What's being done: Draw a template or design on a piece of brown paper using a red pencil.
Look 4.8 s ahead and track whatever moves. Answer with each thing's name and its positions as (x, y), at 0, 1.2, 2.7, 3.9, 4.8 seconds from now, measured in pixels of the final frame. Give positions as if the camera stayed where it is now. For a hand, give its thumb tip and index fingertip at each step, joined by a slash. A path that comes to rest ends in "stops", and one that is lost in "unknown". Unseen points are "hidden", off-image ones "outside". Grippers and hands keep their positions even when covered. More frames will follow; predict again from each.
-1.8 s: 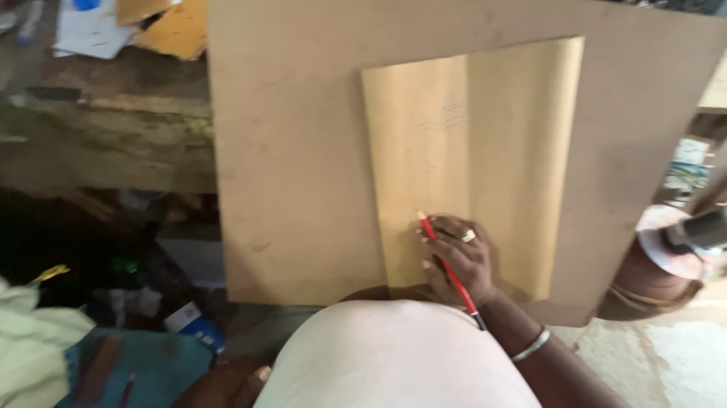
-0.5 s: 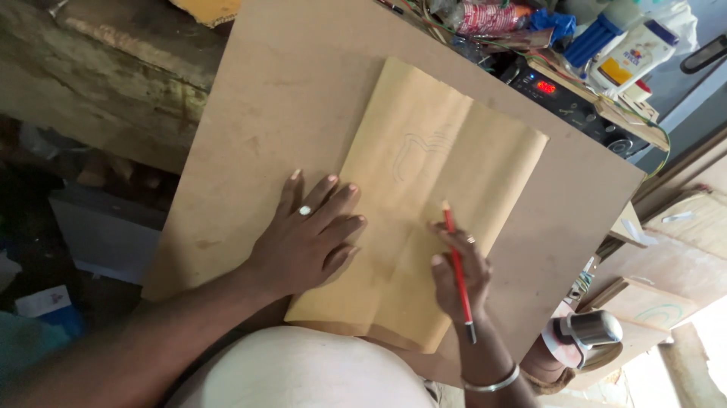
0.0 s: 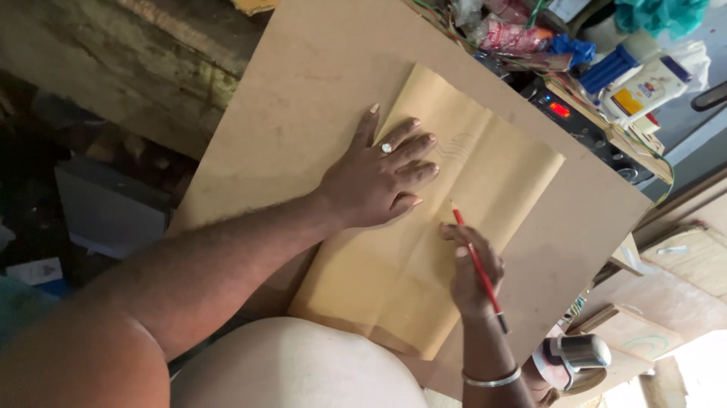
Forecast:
red pencil: (479, 267) (500, 235) (511, 244) (505, 240) (509, 247)
folded brown paper: (429, 210) (436, 214) (450, 221) (454, 220) (458, 225)
large brown drawing board: (403, 187) (403, 187) (423, 178) (429, 168) (437, 178)
torn brown cardboard piece: (256, 5) (256, 5) (256, 5) (256, 5) outside
left hand: (414, 204)/(431, 171) (394, 214)/(413, 183) (187, 257)/(192, 237) (228, 159)/(242, 165) unknown
right hand: (461, 245)/(461, 226) (475, 208)/(473, 195) (487, 217)/(485, 210) (487, 215)/(488, 209) (495, 227)/(500, 214)

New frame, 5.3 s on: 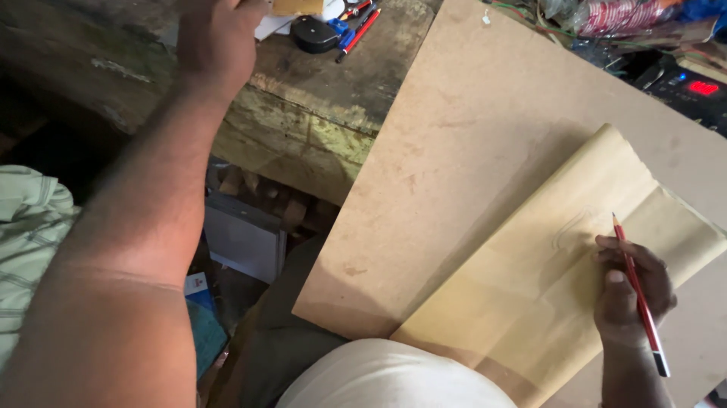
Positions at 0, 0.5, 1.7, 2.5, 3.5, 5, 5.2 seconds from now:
red pencil: (640, 295) (637, 308) (618, 322) (632, 346) (565, 375) (578, 302) (581, 315)
folded brown paper: (568, 270) (567, 277) (575, 289) (570, 299) (576, 294) (567, 281) (567, 281)
torn brown cardboard piece: (295, 7) (252, 3) (252, 3) (252, 3) (252, 3) hidden hidden
left hand: outside outside (379, 18)/(362, 10) unknown
right hand: (620, 270)/(621, 254) (613, 286)/(619, 267) (601, 323)/(614, 292) (607, 321)/(614, 296) (539, 338)/(565, 335) (577, 273)/(583, 271) (574, 280)/(584, 278)

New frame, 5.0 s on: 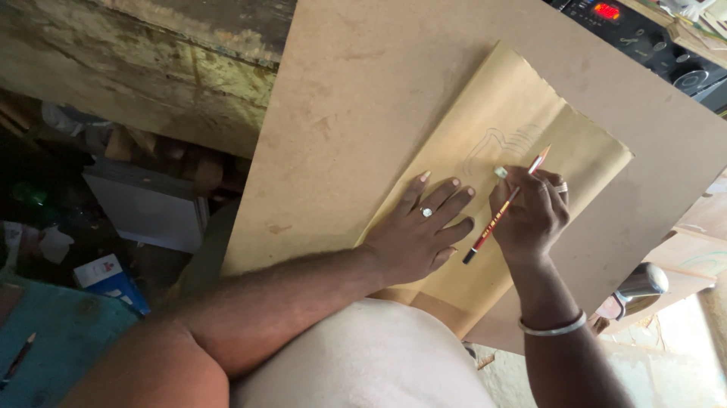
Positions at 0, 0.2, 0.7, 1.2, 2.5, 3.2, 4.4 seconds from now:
red pencil: (507, 205) (509, 217) (511, 220) (509, 221) (519, 218) (476, 269) (489, 231)
small white eraser: (501, 172) (503, 181) (504, 182) (503, 183) (511, 178) (461, 237) hidden
left hand: (452, 254)/(468, 219) (451, 254)/(468, 220) (452, 255)/(467, 222) (454, 255)/(468, 220) (453, 257)/(469, 220) (449, 244)/(453, 225) (450, 233)/(456, 211)
right hand: (505, 180)/(511, 176) (503, 187)/(511, 182) (502, 185)/(510, 185) (502, 186)/(509, 184) (507, 184)/(517, 184) (460, 240)/(476, 243) (471, 215)/(486, 199)

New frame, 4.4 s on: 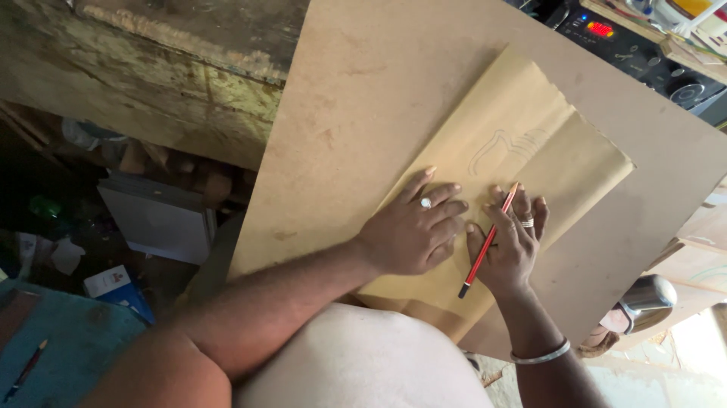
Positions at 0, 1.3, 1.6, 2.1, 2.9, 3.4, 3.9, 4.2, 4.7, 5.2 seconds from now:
red pencil: (490, 239) (581, 216) (587, 220) stops
folded brown paper: (498, 193) (476, 195) stops
left hand: (451, 240)/(457, 218) (447, 204)/(457, 194) stops
right hand: (472, 223)/(487, 207) (547, 181)/(546, 174) (543, 187)/(544, 183) stops

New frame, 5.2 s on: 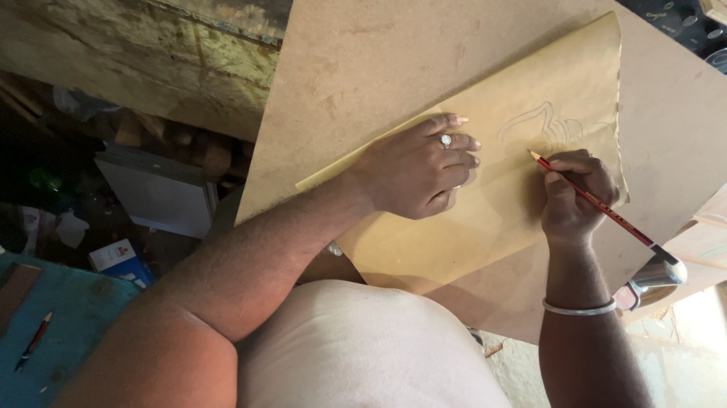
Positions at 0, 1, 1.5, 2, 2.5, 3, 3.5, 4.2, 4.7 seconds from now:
red pencil: (602, 206) (608, 212) (609, 223) (609, 223) (596, 221) (596, 223) (594, 225) (594, 225) (594, 215)
folded brown paper: (486, 173) (486, 176) (490, 189) (492, 188) (486, 189) (488, 189) (489, 191) (490, 190) (493, 183)
left hand: (453, 186)/(462, 173) (452, 191)/(473, 172) (455, 193)/(474, 180) (455, 194)/(475, 182) (452, 197)/(470, 184) (452, 196)/(465, 184) (452, 196)/(462, 187) (451, 197)/(461, 186) (449, 197)/(464, 180)
right hand: (552, 169)/(556, 166) (558, 175)/(557, 173) (557, 183)/(559, 179) (557, 183)/(559, 178) (551, 181)/(554, 178) (551, 184)/(555, 179) (548, 184)/(553, 180) (549, 183)/(554, 178) (550, 173)/(552, 169)

